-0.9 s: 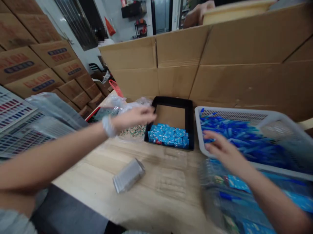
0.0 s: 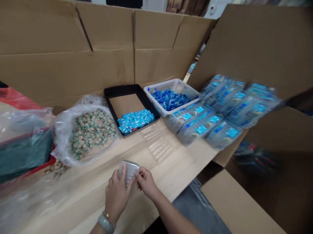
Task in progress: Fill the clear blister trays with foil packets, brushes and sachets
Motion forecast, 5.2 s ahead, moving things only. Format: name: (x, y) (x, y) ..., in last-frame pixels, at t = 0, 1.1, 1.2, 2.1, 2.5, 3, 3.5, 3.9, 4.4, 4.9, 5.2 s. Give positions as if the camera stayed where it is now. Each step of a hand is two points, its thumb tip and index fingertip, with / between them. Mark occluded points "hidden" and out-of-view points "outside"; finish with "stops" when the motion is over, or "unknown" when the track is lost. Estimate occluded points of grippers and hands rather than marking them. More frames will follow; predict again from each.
stack of clear blister trays: (128, 173) (146, 166) (136, 172) (103, 181) (106, 183) (97, 200) (102, 222) (111, 218) (120, 213) (130, 208) outside
clear blister tray: hidden hidden hidden hidden hidden hidden hidden (135, 219) (159, 185) (158, 182) (154, 184)
left hand: (130, 179)/(124, 167) (154, 163)/(142, 147) (137, 176)/(124, 162) (115, 177)/(100, 165) (122, 180)/(106, 164) (111, 188)/(95, 172) (117, 207)/(102, 182) unknown
right hand: (138, 177)/(141, 182) (167, 170)/(167, 165) (145, 170)/(146, 169) (142, 154)/(145, 158) (120, 170)/(124, 171) (152, 171)/(154, 175) (115, 195)/(120, 193) (147, 217)/(148, 223) (174, 195)/(174, 194) (182, 176)/(179, 170) (119, 206)/(124, 203)

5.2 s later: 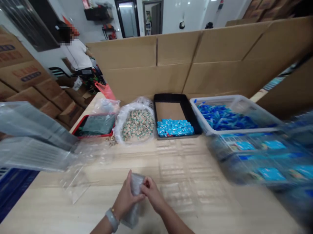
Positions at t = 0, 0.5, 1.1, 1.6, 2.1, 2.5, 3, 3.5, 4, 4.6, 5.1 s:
stack of clear blister trays: (134, 198) (116, 188) (108, 187) (102, 192) (102, 206) (98, 207) (99, 203) (82, 219) outside (29, 200) hidden
clear blister tray: hidden hidden hidden (118, 202) (141, 176) stops
clear blister tray: hidden hidden hidden hidden hidden hidden (139, 210) (116, 217) (129, 214) (139, 211) (140, 201)
clear blister tray: hidden hidden hidden hidden hidden hidden hidden hidden (97, 189) (105, 181) hidden
left hand: (142, 195)/(131, 171) (121, 187)/(116, 164) (112, 188)/(111, 166) (109, 186)/(108, 165) (108, 205)/(110, 178) (102, 213)/(105, 180) (107, 200)/(107, 176) (89, 220)/(94, 186) (24, 206)/outside (100, 200)/(107, 186) (143, 164)/(145, 155)
right hand: (144, 187)/(147, 188) (123, 178)/(126, 185) (117, 178)/(123, 180) (124, 189)/(126, 194) (113, 198)/(119, 200) (106, 202)/(109, 209) (148, 229)/(151, 233) (89, 205)/(96, 206) (103, 188)/(108, 191) (130, 225)/(130, 209) (139, 220)/(133, 206)

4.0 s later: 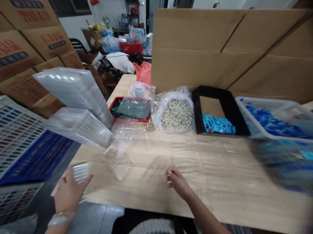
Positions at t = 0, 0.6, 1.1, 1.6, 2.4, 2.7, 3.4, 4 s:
stack of clear blister trays: (77, 177) (86, 178) stops
clear blister tray: (200, 199) (195, 197) (195, 188) hidden hidden hidden hidden hidden
clear blister tray: (159, 170) (155, 164) hidden hidden hidden hidden hidden hidden
bunch of blue foil packets: hidden hidden hidden hidden (216, 117) (217, 112) (228, 133) (217, 155)
blue foil packet: hidden hidden hidden hidden hidden (221, 115) (244, 147) (229, 141)
blue foil packet: hidden hidden hidden hidden hidden hidden (235, 141) (216, 141)
left hand: (93, 174)/(71, 167) (157, 180)/(160, 169) (193, 154)/(194, 145) (232, 133)/(230, 126) (220, 125)/(217, 115) (217, 113)/(213, 106) (232, 129)/(216, 124) (218, 152)/(201, 146)
right hand: (169, 171)/(170, 174) (191, 207)/(187, 193) (199, 204)/(191, 191) (255, 147)/(249, 149) (226, 126)/(221, 115) (231, 114)/(229, 115) (252, 141)/(255, 145) (223, 141)/(228, 143)

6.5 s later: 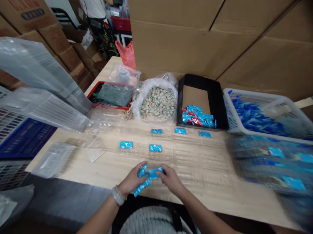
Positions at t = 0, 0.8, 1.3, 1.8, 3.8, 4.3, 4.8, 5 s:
bunch of blue foil packets: (143, 179) (175, 171) (189, 167) hidden hidden hidden hidden hidden
blue foil packet: hidden (198, 179) (190, 171) (184, 148) stops
left hand: (147, 177)/(145, 161) (185, 174)/(177, 165) (197, 169)/(190, 165) (193, 176)/(192, 175) unknown
right hand: (159, 171)/(162, 174) (198, 179)/(197, 181) (204, 173)/(199, 168) (200, 156)/(197, 155) unknown

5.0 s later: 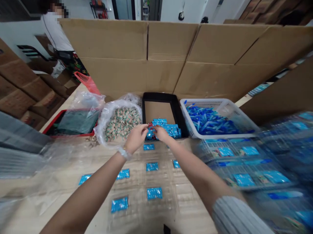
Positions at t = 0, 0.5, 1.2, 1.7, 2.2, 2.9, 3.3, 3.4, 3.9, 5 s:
blue foil packet: hidden (176, 128) (189, 189) hidden hidden (190, 187) stops
blue brush: hidden hidden hidden hidden hidden (173, 137) (141, 157) (140, 158) hidden (94, 181)
blue brush: hidden hidden hidden hidden hidden (205, 129) (179, 155) stops
left hand: (148, 130)/(150, 126) (165, 136)/(164, 134) (160, 193)/(167, 181) (184, 142)/(190, 133) (184, 130)/(187, 124) (182, 128)/(182, 129) (157, 155)/(161, 154) (155, 153)/(159, 151) unknown
right hand: (154, 132)/(152, 128) (178, 129)/(176, 131) (194, 180)/(190, 172) (192, 121)/(190, 113) (200, 108)/(200, 108) (205, 119)/(199, 122) (184, 150)/(181, 150) (186, 152)/(181, 149) (159, 160)/(156, 160) (134, 168)/(133, 167)

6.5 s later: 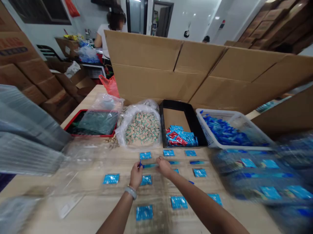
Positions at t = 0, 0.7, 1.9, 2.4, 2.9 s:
blue brush: (139, 166) (143, 163) (93, 165) hidden hidden
left hand: (142, 165)/(142, 163) (143, 165)/(144, 163) (93, 167)/(93, 164) (105, 124)/(104, 125) (129, 118)/(127, 118)
right hand: (158, 168)/(157, 163) (156, 165)/(154, 165) (132, 175)/(133, 175) unknown

